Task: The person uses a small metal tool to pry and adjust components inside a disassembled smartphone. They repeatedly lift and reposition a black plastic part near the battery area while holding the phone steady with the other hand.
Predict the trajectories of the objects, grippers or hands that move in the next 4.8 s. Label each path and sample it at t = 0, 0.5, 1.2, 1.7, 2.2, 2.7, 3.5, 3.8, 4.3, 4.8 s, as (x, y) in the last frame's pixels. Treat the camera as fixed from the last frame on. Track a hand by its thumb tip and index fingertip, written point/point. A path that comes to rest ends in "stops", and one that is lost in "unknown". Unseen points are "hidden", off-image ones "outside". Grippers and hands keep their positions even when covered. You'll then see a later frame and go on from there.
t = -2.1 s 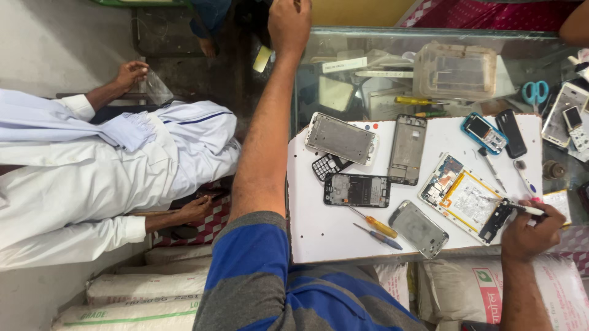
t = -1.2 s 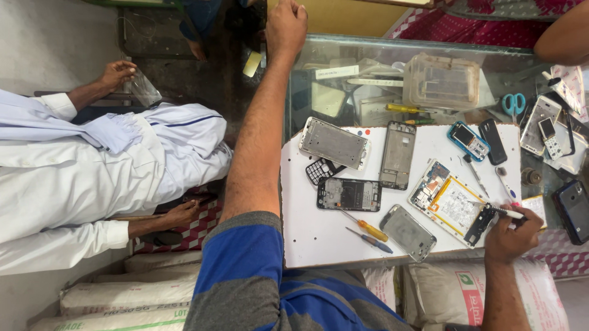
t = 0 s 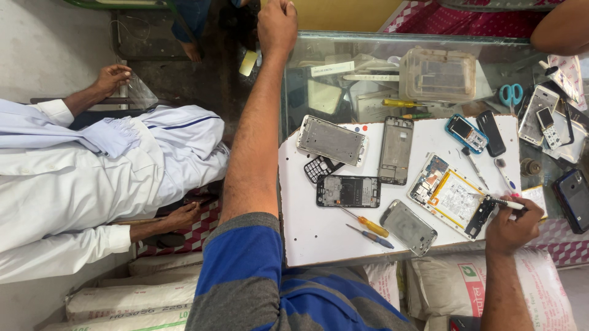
copper precision screwdriver: hidden hidden hidden hidden (188, 28) (206, 30) (301, 26) (305, 30) (311, 34) (308, 68)
left hand: (291, 3)/(289, 16) (289, 3)/(287, 13) (215, 7)/(223, 8) (199, 9)/(199, 8) (176, 19)/(182, 11) (216, 36)/(221, 27) (299, 35)/(316, 31) (305, 42)/(319, 42) (311, 52)/(332, 44) (322, 82)/(332, 71)

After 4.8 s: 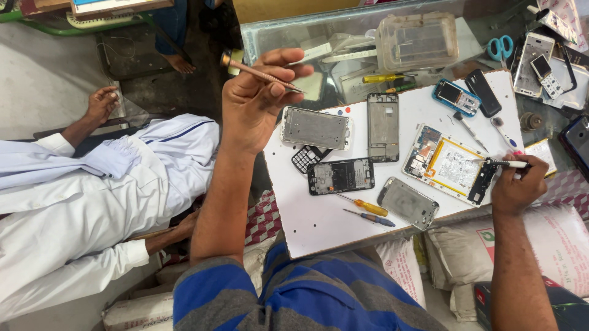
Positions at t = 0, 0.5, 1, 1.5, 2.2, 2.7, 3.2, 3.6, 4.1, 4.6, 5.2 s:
copper precision screwdriver: (262, 74) (283, 79) (341, 54) (353, 53) (337, 59) (342, 64) (349, 58) (291, 89) (341, 190) (424, 236) (530, 204)
tweezers with white and black handle: (504, 163) (508, 166) (505, 166) (503, 164) (504, 167) (503, 166) (504, 164) (505, 163) (517, 156) (497, 153) (497, 153)
left hand: (279, 86)/(287, 72) (297, 91)/(305, 84) (342, 71)/(345, 62) (349, 66)/(350, 61) (341, 72)/(341, 68) (345, 70)/(347, 68) (348, 61)/(343, 68) (317, 95)/(316, 88) (363, 187)/(364, 176) (434, 222)/(429, 216) (506, 219)/(517, 192)
right hand: (508, 162)/(517, 164) (512, 165)/(519, 166) (510, 166)/(518, 168) (510, 164)/(515, 166) (509, 162)/(516, 168) (509, 161)/(517, 166) (509, 163)/(516, 166) (513, 159)/(520, 162) (520, 154)/(534, 142) (506, 163)/(522, 149) (523, 206)/(531, 192)

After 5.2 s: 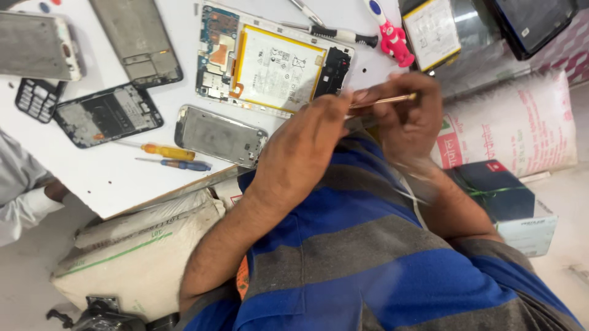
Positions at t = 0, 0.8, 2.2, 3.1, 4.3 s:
copper precision screwdriver: (381, 101) (395, 73) hidden hidden hidden
left hand: (344, 132)/(346, 87) (319, 144)/(310, 81) (322, 138)/(311, 79) stops
right hand: (376, 105)/(394, 76) (384, 75)/(390, 68) (380, 78)/(387, 67) (382, 89)/(394, 79) (394, 80)/(401, 76)

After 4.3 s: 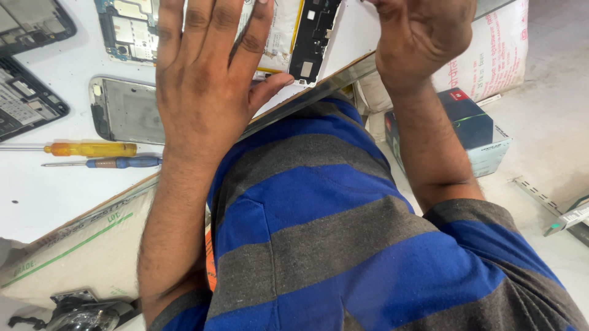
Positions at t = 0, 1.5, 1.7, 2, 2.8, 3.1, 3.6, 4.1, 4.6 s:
left hand: (289, 88)/outside (299, 83)/outside (291, 88)/outside (296, 85)/outside (302, 86)/outside (303, 86)/outside (301, 87)/outside (299, 69)/outside (355, 24)/outside
right hand: outside (369, 12)/outside outside outside outside (367, 3)/outside outside outside outside

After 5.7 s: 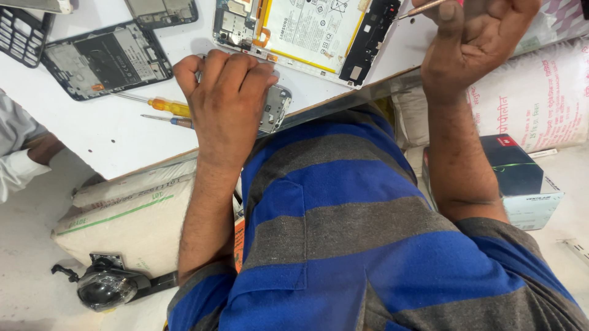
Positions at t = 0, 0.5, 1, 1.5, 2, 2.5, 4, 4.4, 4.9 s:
left hand: (274, 78)/(266, 74) (276, 72)/(262, 44) (319, 59)/(305, 17) (322, 60)/(308, 15) (321, 60)/(308, 13) (321, 60)/(307, 12) (320, 63)/(305, 18) stops
right hand: (453, 7)/outside (454, 3)/outside (448, 3)/outside (429, 7)/outside (421, 11)/outside (403, 4)/outside (433, 1)/(442, 2) (413, 7)/outside (405, 20)/(431, 10)

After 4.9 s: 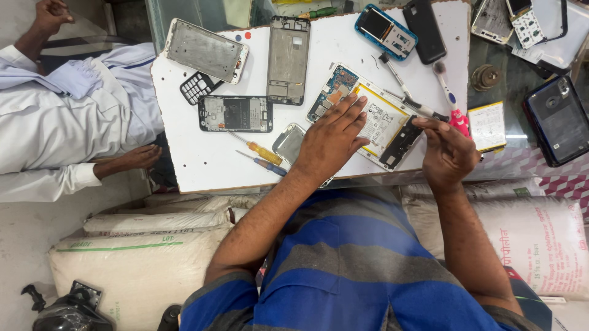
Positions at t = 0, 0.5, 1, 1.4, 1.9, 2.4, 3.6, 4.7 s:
right hand: (428, 129)/(444, 124) (424, 123)/(449, 117) (432, 126)/(456, 114) (430, 126)/(452, 116) (429, 128)/(444, 114) (432, 125)/(452, 114) (422, 130)/(446, 118) (422, 129)/(445, 116)

